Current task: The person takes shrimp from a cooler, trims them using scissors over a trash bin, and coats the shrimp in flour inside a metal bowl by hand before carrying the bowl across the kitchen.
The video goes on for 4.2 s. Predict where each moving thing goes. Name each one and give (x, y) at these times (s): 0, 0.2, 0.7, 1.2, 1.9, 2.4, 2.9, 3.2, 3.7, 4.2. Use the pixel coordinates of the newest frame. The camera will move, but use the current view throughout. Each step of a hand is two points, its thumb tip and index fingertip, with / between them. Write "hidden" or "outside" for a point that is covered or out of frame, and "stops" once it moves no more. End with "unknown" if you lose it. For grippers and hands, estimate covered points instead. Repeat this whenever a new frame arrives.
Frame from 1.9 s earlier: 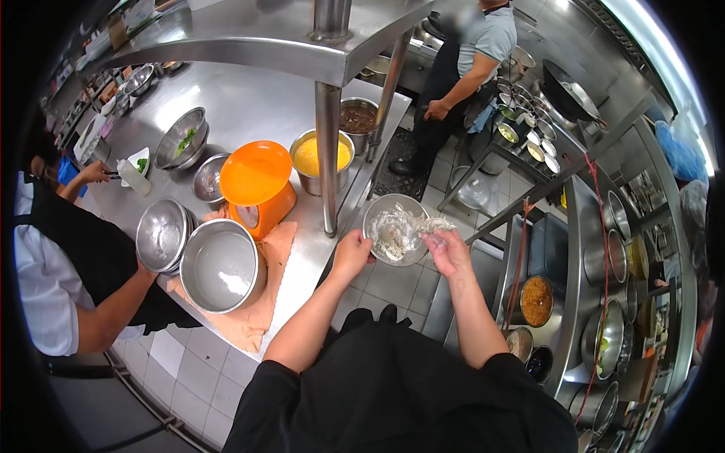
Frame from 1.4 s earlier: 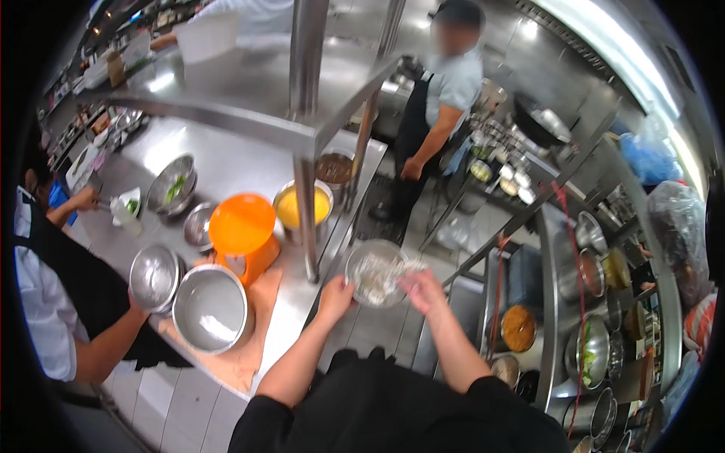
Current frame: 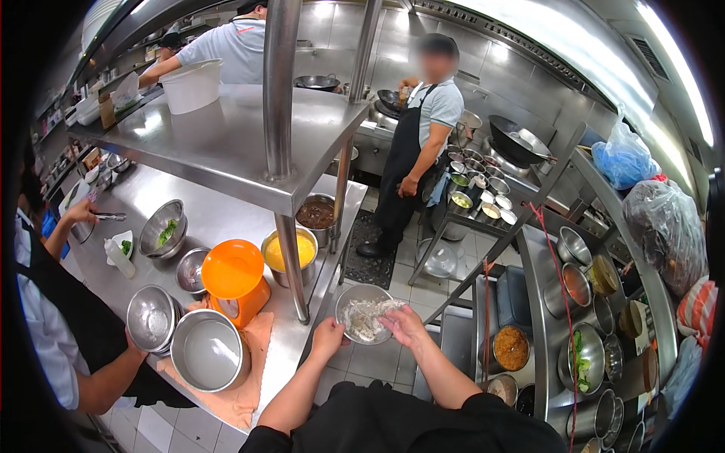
small metal mixing bowl: (366, 314) (366, 314) (366, 316) (361, 352) (322, 437) outside outside outside outside hidden
flour-coated shrimp: (377, 310) (376, 311) (366, 318) (357, 352) (319, 426) outside outside outside outside hidden
left hand: (343, 324)/(339, 331) (343, 325)/(339, 331) (343, 326)/(341, 332) (336, 358)/(333, 364) (298, 445)/(295, 449) outside outside outside outside unknown
right hand: (388, 312)/(390, 305) (387, 313)/(388, 306) (384, 317)/(389, 299) (361, 364)/(359, 337) (323, 439)/(320, 411) outside outside outside outside unknown

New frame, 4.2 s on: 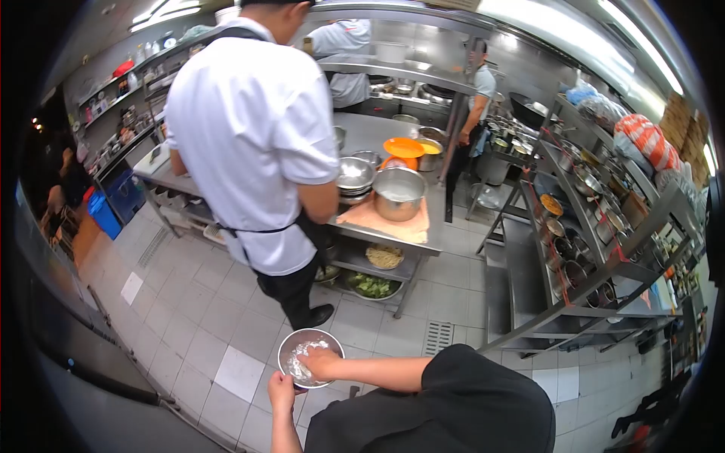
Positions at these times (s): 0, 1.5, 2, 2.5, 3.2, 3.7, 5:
small metal mixing bowl: (310, 358) (142, 184) (164, 142) (204, 126) (206, 120) stops
flour-coated shrimp: (301, 362) (137, 181) (160, 140) (199, 126) (203, 120) (203, 120) hidden
round metal sieve with flour: hidden (196, 116) (196, 116) (196, 116) (186, 125) (177, 133) (150, 179)
left hand: (289, 375)/(292, 377) (129, 189)/(130, 191) (154, 146)/(155, 148) (192, 125)/(193, 130) (193, 115)/(195, 117) (170, 132)/(171, 132) (132, 180)/(135, 185)
right hand: (315, 375)/(301, 358) (145, 163)/(148, 160) (177, 133)/(180, 131) (181, 138)/(185, 138) (174, 135)/(177, 137) (165, 149)/(169, 149) (153, 178)/(154, 180)

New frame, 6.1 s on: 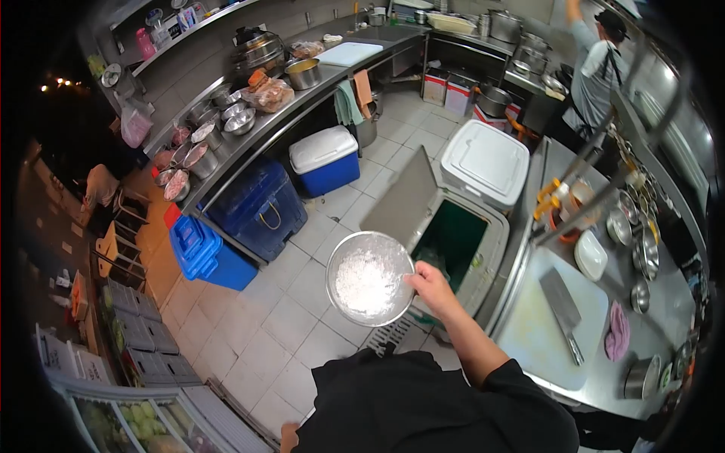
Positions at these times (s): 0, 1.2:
round metal sieve with flour: (370, 279) (372, 80)
left hand: (302, 422)/(300, 425) (357, 83)/(353, 85)
right hand: (405, 277)/(411, 282) (390, 80)/(395, 85)

